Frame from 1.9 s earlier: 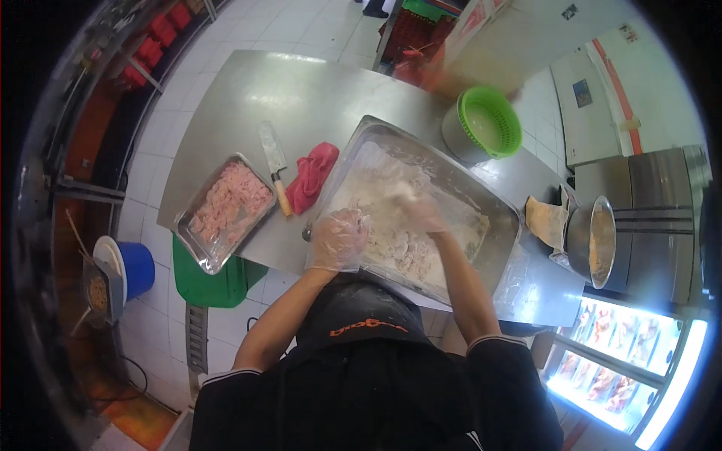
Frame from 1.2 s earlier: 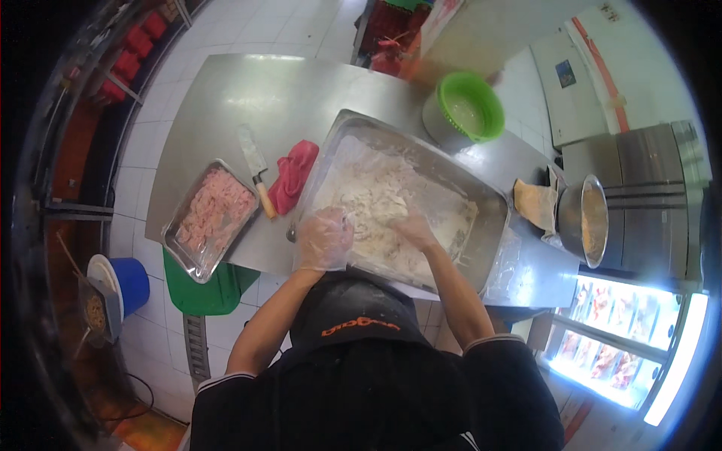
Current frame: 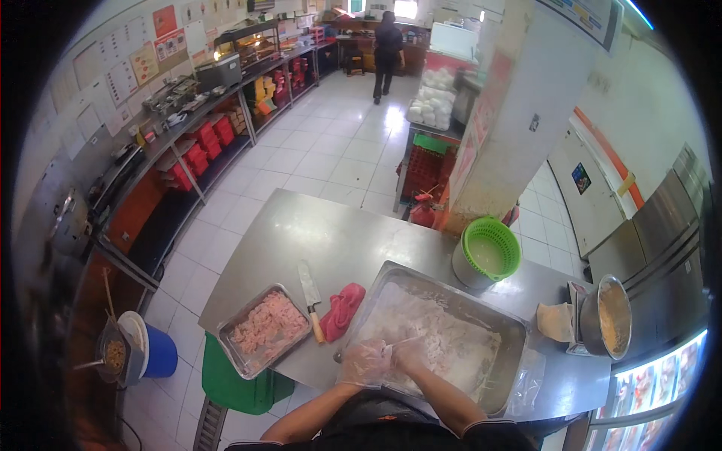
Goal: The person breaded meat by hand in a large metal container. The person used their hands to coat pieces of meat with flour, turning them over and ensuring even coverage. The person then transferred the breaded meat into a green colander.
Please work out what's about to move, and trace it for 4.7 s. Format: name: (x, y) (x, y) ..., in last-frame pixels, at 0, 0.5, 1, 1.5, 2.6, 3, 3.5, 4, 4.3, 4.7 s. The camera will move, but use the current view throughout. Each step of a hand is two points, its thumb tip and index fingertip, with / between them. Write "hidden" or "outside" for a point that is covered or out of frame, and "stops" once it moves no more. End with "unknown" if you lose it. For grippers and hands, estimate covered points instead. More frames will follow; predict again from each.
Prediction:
flour-coated meat pieces: (420, 344) (414, 342) (430, 343) (425, 347) (416, 356) (428, 342) (436, 345) (421, 347) (435, 348) (422, 349)
right hand: (393, 346)/(396, 340) (398, 342)/(407, 320) (430, 346)/(436, 333) (435, 342)/(441, 343) (410, 371)/(429, 356) (433, 341)/(447, 344) (440, 341)/(443, 331) (425, 331)/(445, 318) (445, 335)/(447, 331) (421, 353)/(434, 334)

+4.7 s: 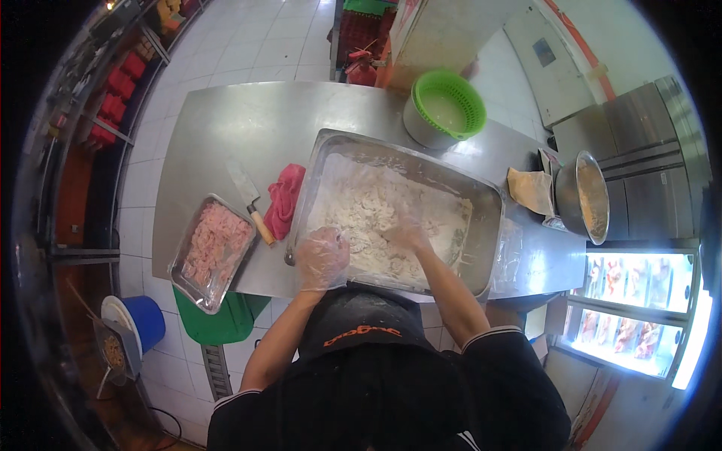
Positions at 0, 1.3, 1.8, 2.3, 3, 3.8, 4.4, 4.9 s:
flour-coated meat pieces: (386, 223) (413, 237) (465, 210) (454, 211) stops
right hand: (386, 228)/(397, 204) (426, 245)/(421, 227) (459, 207)/(464, 196) (430, 253)/(425, 240) (352, 240)/(352, 222) (398, 194)/(395, 186) (410, 210)/(413, 196) (434, 195)/(443, 182)

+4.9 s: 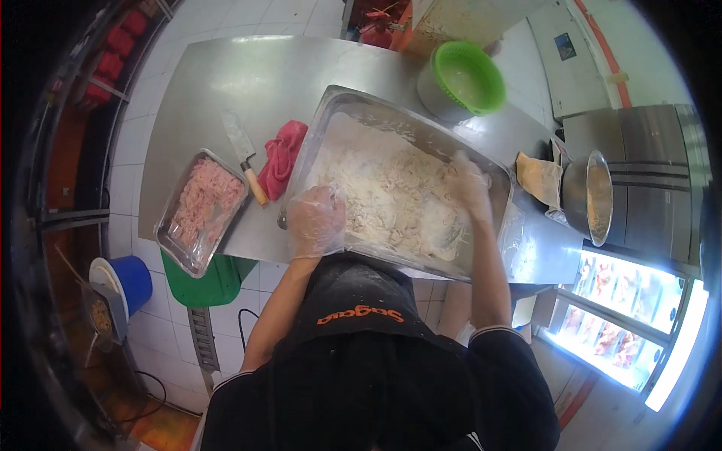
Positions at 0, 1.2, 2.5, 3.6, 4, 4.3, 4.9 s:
right hand: (441, 169)/(452, 157) (392, 211)/(397, 190) (375, 180)/(378, 173) (423, 212)/(423, 202) (449, 222)/(450, 218) (429, 206)/(429, 198) (457, 188)/(459, 178)

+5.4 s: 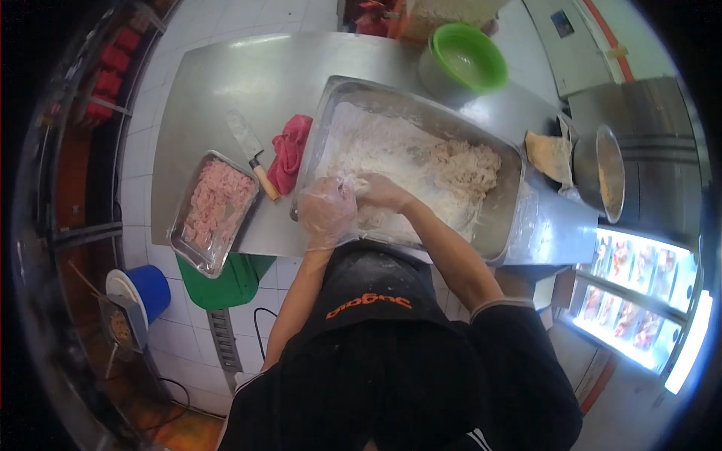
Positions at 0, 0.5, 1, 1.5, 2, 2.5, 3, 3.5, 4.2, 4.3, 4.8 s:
right hand: (354, 203)/(355, 180) (407, 139)/(408, 134) (393, 142)/(391, 137) (341, 164)/(346, 155) (403, 157)/(402, 152) (464, 149)/(465, 147) (412, 188)/(410, 183) (425, 164)/(431, 153) (395, 171)/(405, 161) (401, 169)/(406, 159) (425, 169)/(423, 166)

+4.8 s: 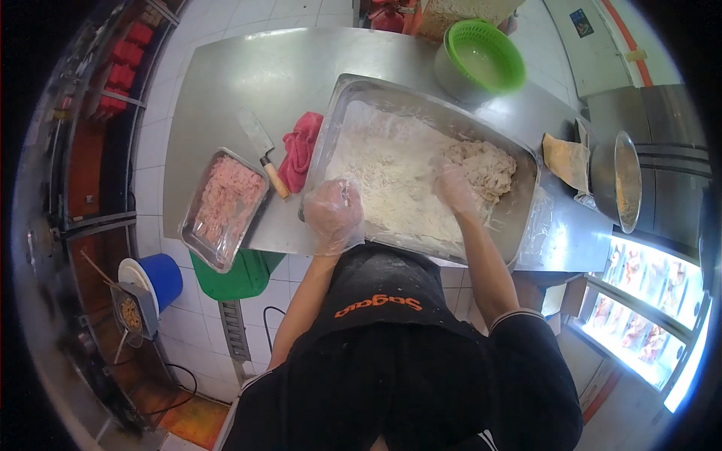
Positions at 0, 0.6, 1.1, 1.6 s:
right hand: (435, 171)/(433, 167) (421, 189)/(422, 187) (444, 155)/(441, 150) (458, 157)/(460, 159)

